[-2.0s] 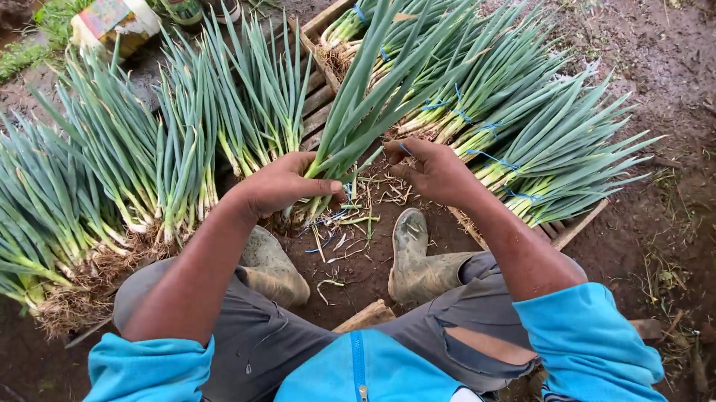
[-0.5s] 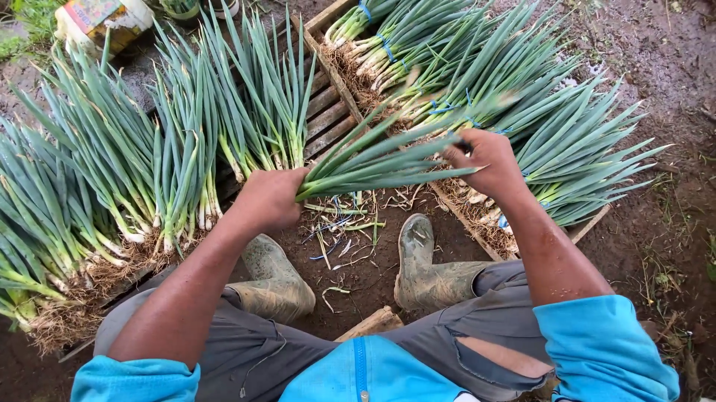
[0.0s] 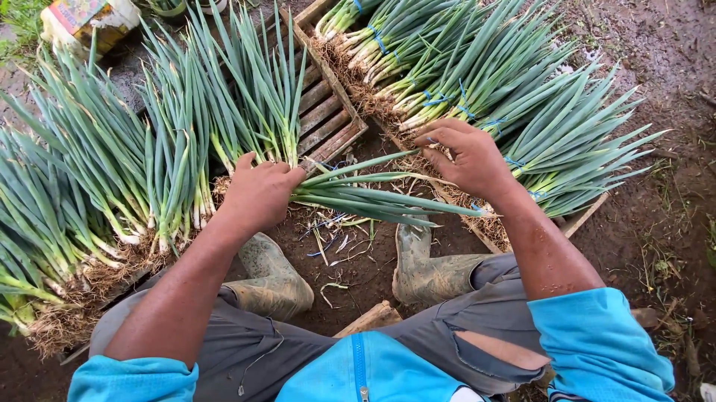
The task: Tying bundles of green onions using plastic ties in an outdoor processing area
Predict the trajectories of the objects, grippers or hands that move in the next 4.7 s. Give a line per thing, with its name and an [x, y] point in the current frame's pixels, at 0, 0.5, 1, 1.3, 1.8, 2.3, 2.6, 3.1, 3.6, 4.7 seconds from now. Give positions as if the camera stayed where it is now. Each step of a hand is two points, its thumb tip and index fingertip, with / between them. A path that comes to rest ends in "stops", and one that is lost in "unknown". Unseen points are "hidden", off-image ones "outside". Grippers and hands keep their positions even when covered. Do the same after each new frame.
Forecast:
bunch of green onions: [341, 193] [343, 192] [313, 181] [317, 180] [323, 181] [340, 181] [345, 180] [350, 180] [263, 111] [310, 119]
blue plastic tie: [475, 205] [461, 180] [485, 180] [525, 206] [454, 220] [459, 198] [453, 197] [460, 112] hidden hidden
left hand: [290, 193]/[296, 187] [304, 184]/[302, 182] [271, 175]/[272, 179] [281, 173]/[278, 174] [288, 173]/[281, 176] [305, 179]/[300, 181] [315, 179]/[306, 180] [314, 180]/[313, 179] [288, 169]/[277, 148] [326, 133]/[329, 142]
right hand: [421, 151]/[414, 142] [441, 141]/[434, 139] [487, 115]/[477, 112] [415, 160]/[406, 148] [409, 170]/[408, 165] [432, 145]/[425, 145] [448, 138]/[439, 137] [452, 122]/[445, 122] [435, 144]/[440, 130] [331, 179]/[346, 129]

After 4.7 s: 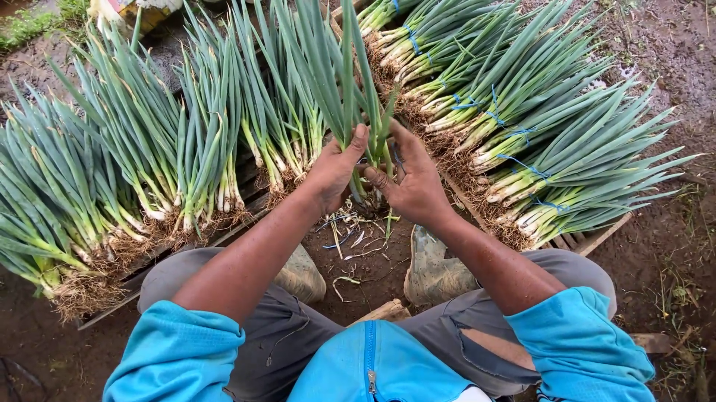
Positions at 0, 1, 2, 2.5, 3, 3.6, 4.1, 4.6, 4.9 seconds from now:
bunch of green onions: [349, 112] [125, 70] [131, 56] [273, 107] [354, 160] [337, 166] [307, 121] [299, 123] [326, 124]
blue plastic tie: hidden [371, 207] [346, 178] [451, 197] [431, 200] [403, 196] [417, 240] [450, 200] [429, 200]
small bunch of green onions: [311, 94] [311, 94] [317, 89] [412, 64] [412, 57] [357, 66] [327, 120] hidden hidden
left hand: [364, 126]/[361, 136] [169, 67]/[171, 55] [167, 46]/[200, 59] [297, 107]/[329, 123] [331, 165]/[381, 173] [315, 175]/[373, 175] [311, 135]/[341, 131] [347, 152]/[350, 140] [360, 165]/[369, 147]
right hand: [365, 172]/[383, 124] [326, 154]/[328, 154] [316, 132]/[321, 138] [438, 113]/[429, 112] [430, 121]/[427, 93] [358, 121]/[375, 101] [374, 194]/[378, 155] [354, 206]/[352, 158] [385, 139]/[382, 138]

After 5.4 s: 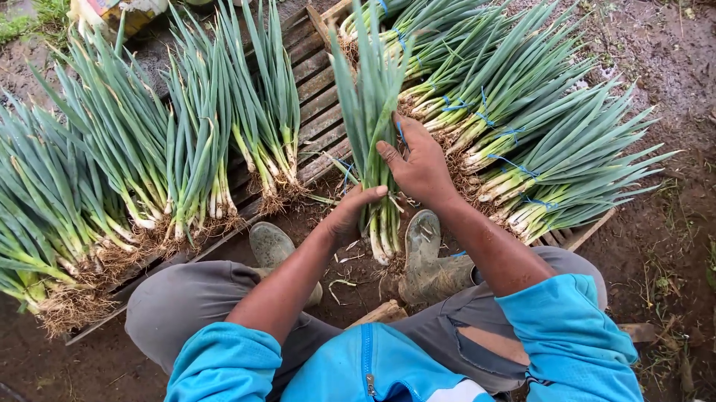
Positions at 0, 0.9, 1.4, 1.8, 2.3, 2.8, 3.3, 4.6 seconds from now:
bunch of green onions: [371, 140] [379, 151] [378, 151] [343, 139] [381, 147] [382, 131] [357, 132] [283, 118]
blue plastic tie: [401, 132] [464, 191] [460, 171] [445, 225] [478, 206] [506, 209] [382, 139] [426, 216]
left hand: [390, 190]/[394, 179] [397, 205]/[399, 194] [404, 196]/[401, 191] [365, 172]/[375, 164] [391, 191]/[395, 186] [395, 201]/[375, 153] [399, 186]/[383, 170] [320, 147]/[323, 113]
right hand: [377, 143]/[389, 114] [363, 159]/[366, 130] [379, 140]/[388, 116] [388, 151]/[378, 168] [367, 176]/[390, 144] [359, 156]/[395, 109] [353, 154]/[371, 102] [404, 203]/[397, 180]

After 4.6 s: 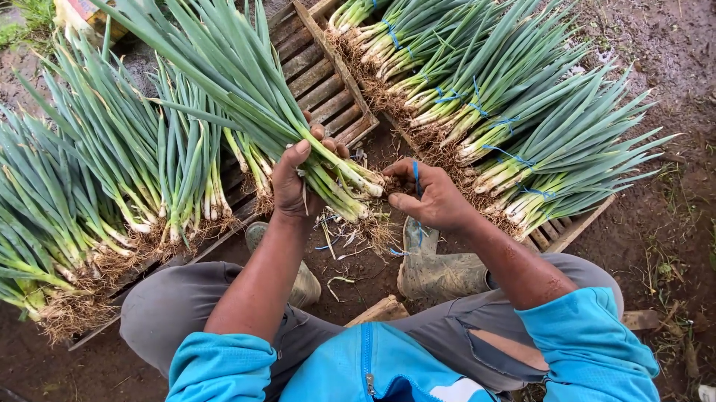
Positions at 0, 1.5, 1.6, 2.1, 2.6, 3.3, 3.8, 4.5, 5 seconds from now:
bunch of green onions: [268, 117] [316, 112] [316, 112] [276, 105] [294, 105] [285, 106] [259, 100] stops
blue plastic tie: [418, 212] [544, 228] [540, 215] [519, 200] [528, 224] [526, 222] [517, 219] [522, 210] [509, 203]
left hand: [307, 146]/[309, 111] [354, 138]/[361, 130] [354, 136]/[360, 128] [311, 134]/[313, 108] [335, 146]/[337, 109] [342, 139]/[328, 109] [316, 134]/[304, 100] [314, 133]/[303, 96] [317, 134]/[307, 101]
right hand: [395, 199]/[388, 177] [425, 204]/[422, 193] [427, 203]/[422, 192] [432, 200]/[417, 196] [413, 192]/[411, 183] [405, 200]/[394, 181] [423, 204]/[416, 192] [420, 202]/[418, 192] [409, 186]/[400, 162]

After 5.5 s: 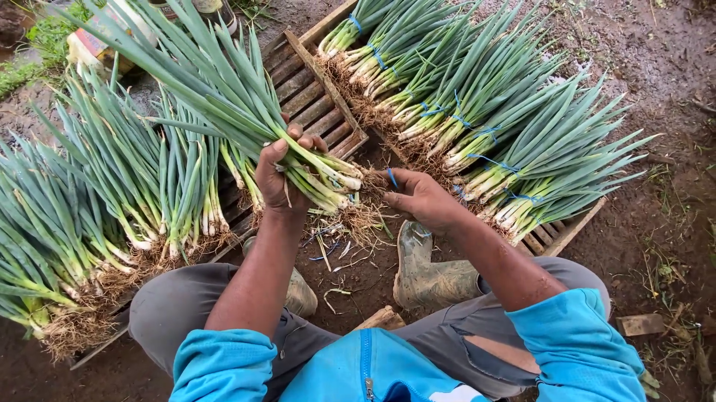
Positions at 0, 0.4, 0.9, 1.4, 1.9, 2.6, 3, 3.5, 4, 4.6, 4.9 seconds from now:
bunch of green onions: [241, 112] [230, 111] [218, 115] [217, 114] [241, 112] [106, 107] outside outside outside [5, 92] [106, 81]
blue plastic tie: [394, 181] [435, 234] [511, 242] [390, 176] [471, 227] [466, 208] [467, 214] [382, 204] [293, 195] [328, 172] [385, 185]
single green onion: hidden hidden hidden hidden hidden hidden hidden hidden [239, 129] [242, 80] [296, 40]
left hand: [285, 143]/[285, 114] [283, 144]/[280, 111] [289, 122]/[254, 121] [275, 128]/[252, 121] [300, 142]/[280, 120] [175, 112]/[153, 93] [56, 102]/[29, 88] [59, 78]/[35, 68] [30, 91]/[7, 88] [72, 92]/[43, 86] [144, 111]/[150, 97]
right hand: [383, 200]/[373, 179] [382, 203]/[382, 198] [363, 212]/[367, 182] [371, 180]/[380, 176] [359, 219]/[346, 180] [401, 247]/[401, 210] [444, 265]/[448, 260] [302, 213]/[276, 181] [246, 185]/[250, 171] [296, 132]/[300, 126] [347, 140]/[348, 121]

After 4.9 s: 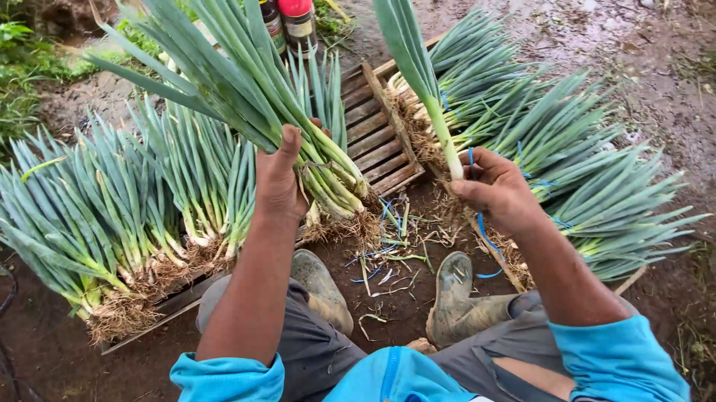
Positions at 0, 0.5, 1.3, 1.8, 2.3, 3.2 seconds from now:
bunch of green onions: [257, 100] [325, 127] [304, 126] [205, 134] [133, 128] [121, 122]
blue plastic tie: [484, 232] [530, 261] [466, 178] [530, 259] [405, 251] [389, 250]
single green onion: [425, 89] [358, 145] hidden hidden hidden hidden
left hand: [291, 133]/[279, 117] [344, 168]/[330, 136] [343, 179]/[349, 118] [242, 142]/[229, 105] [168, 129]/[163, 109] [162, 122]/[154, 105]
right hand: [453, 184]/[455, 167] [418, 233]/[416, 201] [470, 187]/[450, 176] [401, 195]/[402, 192] [314, 232]/[320, 216] [313, 228]/[325, 216]

